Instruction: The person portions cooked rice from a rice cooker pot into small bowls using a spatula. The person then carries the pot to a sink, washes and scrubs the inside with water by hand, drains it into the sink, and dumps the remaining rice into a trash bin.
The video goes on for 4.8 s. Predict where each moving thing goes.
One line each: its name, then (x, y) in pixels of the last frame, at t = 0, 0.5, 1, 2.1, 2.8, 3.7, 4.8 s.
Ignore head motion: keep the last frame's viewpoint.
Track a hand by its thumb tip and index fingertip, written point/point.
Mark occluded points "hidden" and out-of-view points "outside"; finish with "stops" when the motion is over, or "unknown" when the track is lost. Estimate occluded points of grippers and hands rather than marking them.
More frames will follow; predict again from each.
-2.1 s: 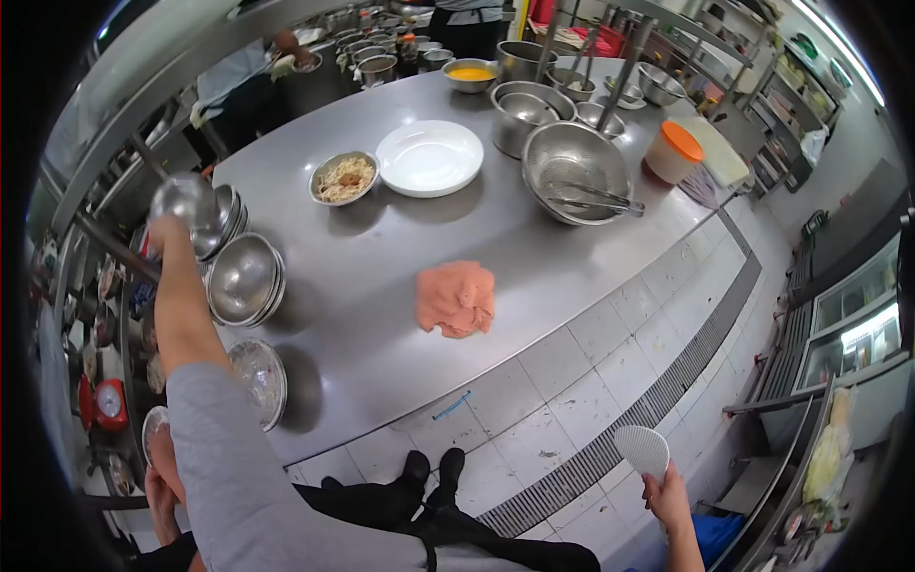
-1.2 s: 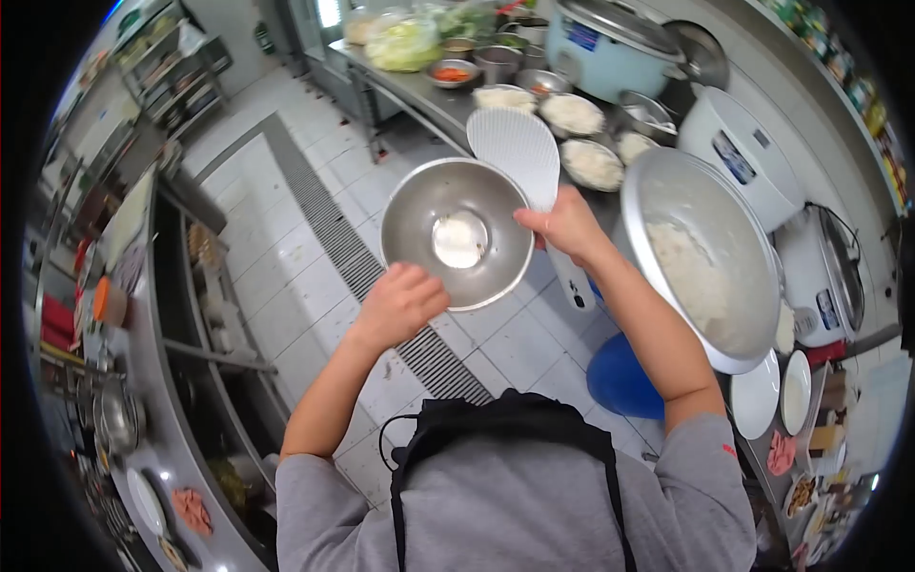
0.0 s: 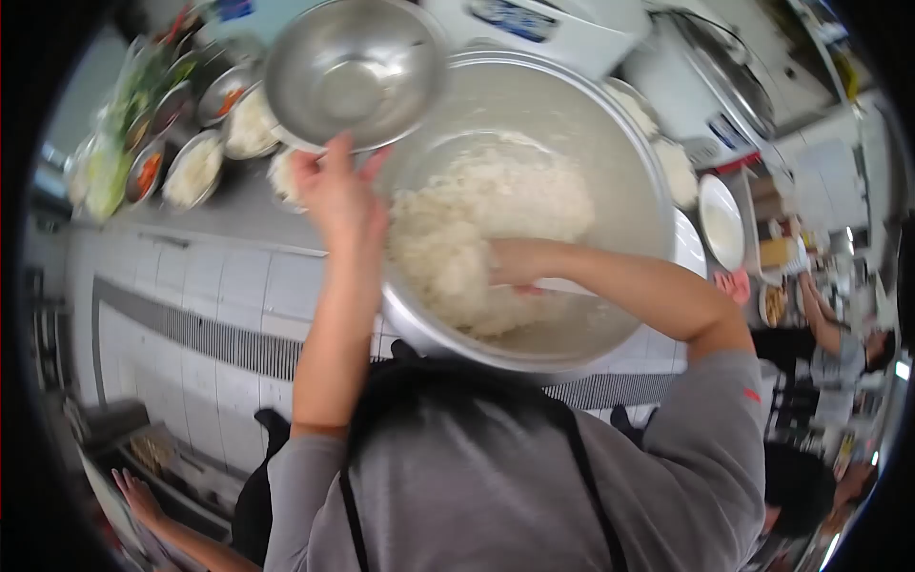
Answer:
white rice spatula: (493, 269) (494, 254) (494, 254) (494, 254) (494, 254) (492, 253) (490, 160)
steel bowl: (355, 74) (404, 74) (441, 92) (67, 415) (356, 119) (361, 176) (406, 117)
pink cloth: (732, 286) (732, 286) (731, 287) hidden (769, 305) hidden hidden
left hand: (345, 132)/(328, 132) (369, 125)/(354, 114) (399, 129)/(394, 110) (72, 358)/(72, 347) (314, 167)/(310, 141) (319, 237)/(312, 271) (345, 142)/(333, 157)
right hand: (492, 279)/(502, 281) (687, 197)/(684, 190) (735, 280)/(734, 273) (295, 407)/(294, 409) (777, 296)/(782, 298) (513, 264)/(499, 239) (527, 177)/(521, 169)

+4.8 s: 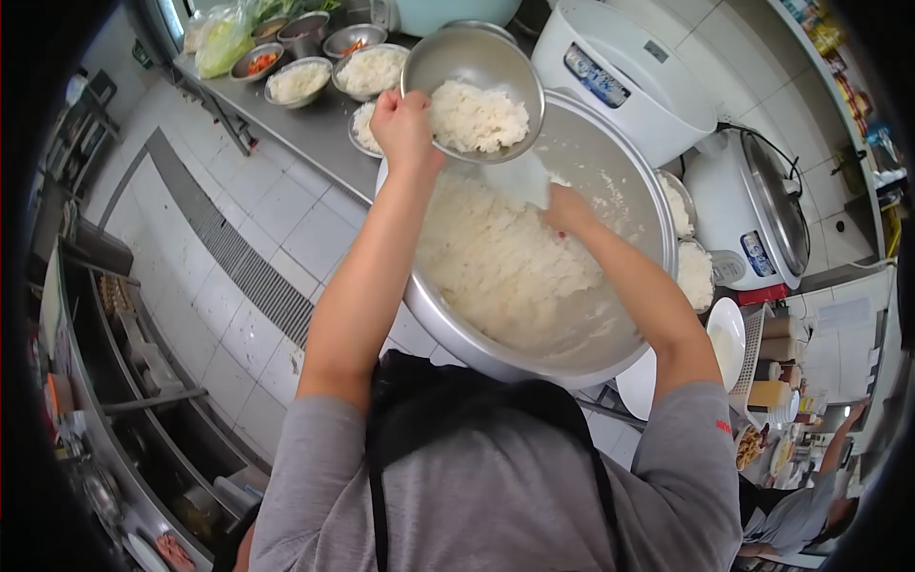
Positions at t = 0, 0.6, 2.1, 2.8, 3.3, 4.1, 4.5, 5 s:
white rice spatula: (532, 189) (523, 300) (544, 316) (643, 219) (623, 157) (520, 308) (621, 280) (623, 192)
steel bowl: (473, 96) (466, 88) (503, 116) (530, 147) (545, 153) (510, 94) (542, 137) (575, 192)
left hand: (424, 93)/(411, 97) (422, 86)/(407, 100) (460, 105)/(441, 108) (493, 128)/(484, 120) (494, 132)/(491, 124) (468, 96)/(450, 99) (499, 121)/(482, 115) (532, 171)/(518, 157)
right hand: (555, 211)/(553, 205) (544, 309)/(537, 299) (551, 325)/(565, 318) (636, 239)/(640, 244) (629, 216)/(631, 192) (489, 285)/(500, 286) (617, 286)/(635, 301) (641, 231)/(646, 207)

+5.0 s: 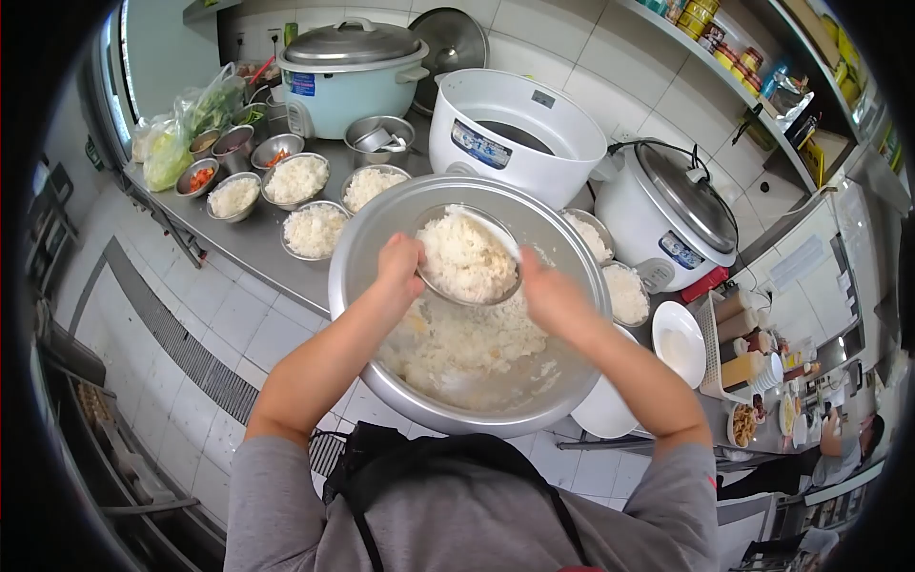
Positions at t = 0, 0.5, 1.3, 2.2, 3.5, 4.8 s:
white rice spatula: (508, 243) (523, 241) (444, 364) (494, 226) (528, 265) (451, 355)
steel bowl: (467, 256) (473, 250) (419, 202) (457, 241) (253, 231) (263, 211)
left hand: (428, 248)/(413, 239) (419, 235)/(407, 226) (385, 204)/(368, 208) (413, 235)/(397, 226) (238, 259)/(233, 255) (398, 354)/(395, 346)
right hand: (531, 272)/(533, 249) (553, 268)/(555, 244) (440, 369)/(439, 365) (525, 252)/(524, 232) (529, 293)/(543, 279) (476, 371)/(488, 352)

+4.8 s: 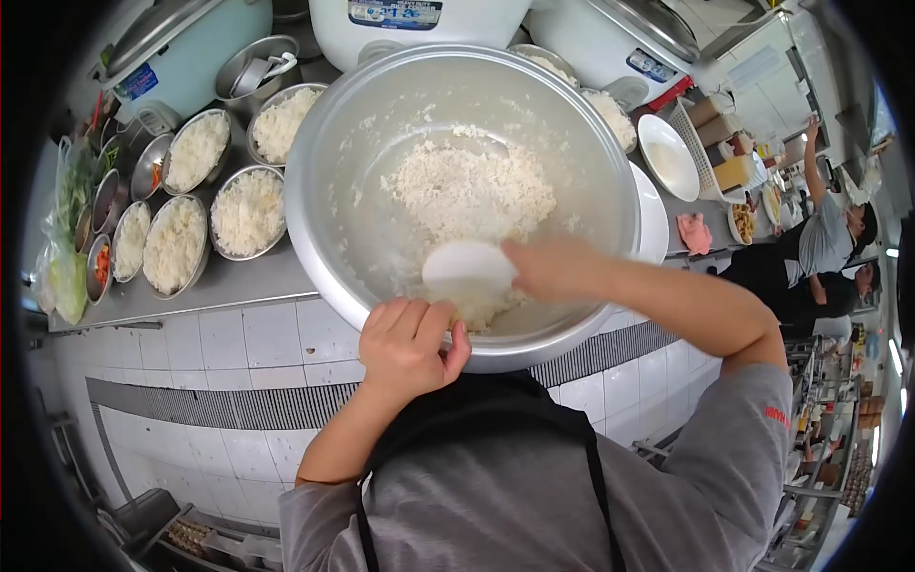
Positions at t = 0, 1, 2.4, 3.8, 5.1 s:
white rice spatula: (486, 269) (450, 278) (604, 141) (536, 126) (275, 99)
large metal rice cooker pot: (462, 206) (467, 202) (441, 265) (458, 210) (412, 188)
left hand: (452, 317)/(444, 312) (432, 326)/(445, 303) (361, 434)/(323, 401) (418, 341)/(378, 336) (204, 340)/(202, 340)
right hand: (525, 275)/(523, 246) (476, 305)/(464, 286) (617, 158)/(589, 153) (550, 141)/(531, 135) (299, 96)/(298, 79)

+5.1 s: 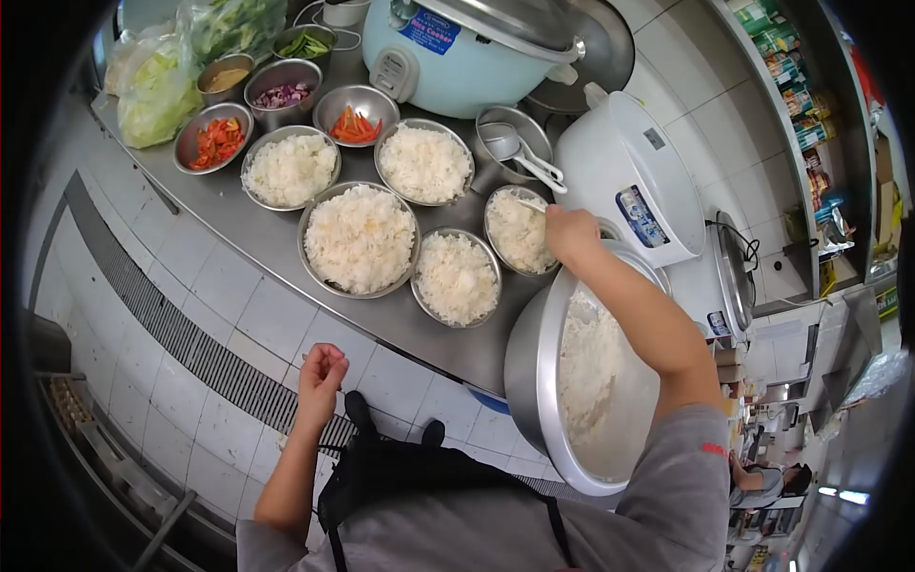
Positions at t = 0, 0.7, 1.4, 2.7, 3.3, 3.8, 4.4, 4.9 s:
white rice spatula: (538, 206) (729, 355) (657, 380) (602, 426) (545, 413) (600, 394) (527, 250) (684, 446)
large metal rice cooker pot: (600, 365) (606, 370) (595, 392) (585, 381) (583, 379) (590, 378) (599, 382) (582, 378)
left hand: (345, 358)/(340, 354) (584, 282)/(570, 272) (559, 349)/(559, 322) (549, 354)/(546, 325) (551, 353)/(547, 325) (551, 344)/(550, 319) (553, 346)/(546, 325) (564, 351)/(556, 317)
right hand: (562, 230)/(566, 212) (722, 373)/(727, 369) (664, 399)/(668, 387) (609, 446)/(607, 432) (547, 418)/(542, 410) (603, 407)/(588, 399) (557, 261)/(553, 235) (678, 448)/(672, 455)

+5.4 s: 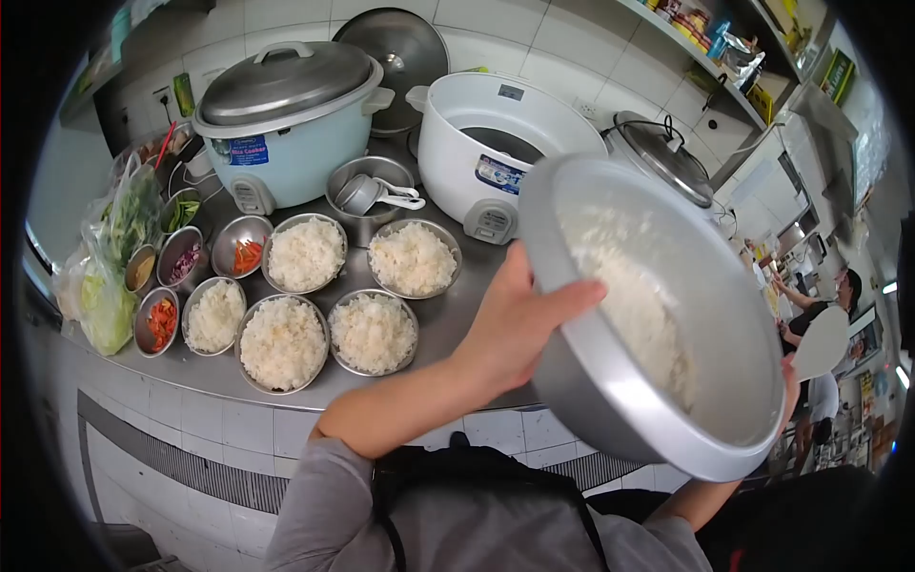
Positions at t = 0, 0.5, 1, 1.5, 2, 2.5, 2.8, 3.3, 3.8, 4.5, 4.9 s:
white rice spatula: (815, 355) (692, 112) (620, 135) (577, 129) (443, 233) (517, 245) (555, 262) (563, 272) (537, 279) (513, 296) (488, 248)
large metal rice cooker pot: (650, 315) (553, 95) (502, 138) (514, 139) stops
steel bowl of rice: (372, 332) (372, 332) (372, 332) (372, 332) (372, 333) (484, 369) (484, 369) (484, 369) (484, 369) (483, 370) (395, 344)
steel bowl of rice: (415, 257) (415, 257) (415, 257) (415, 257) (419, 254) (497, 264) (525, 252) stops
left hand: (598, 282)/(580, 233) outside/(483, 5) (445, 97)/(421, 102) (403, 131)/(401, 117) (346, 354)/(326, 344) (353, 343)/(340, 325) (356, 336)/(354, 338) (383, 258)/(381, 255) (470, 268)/(469, 260) (454, 357)/(448, 359) (362, 353)/(355, 347)
right hand: (789, 356)/(776, 351) (679, 110)/(678, 115) (610, 143)/(616, 144) (594, 144)/(587, 116) (453, 246)/(457, 231) (528, 260)/(527, 249) (562, 274)/(560, 263) (569, 281)/(569, 276) (554, 292)/(536, 261) (529, 298)/(506, 278) (509, 263)/(491, 230)

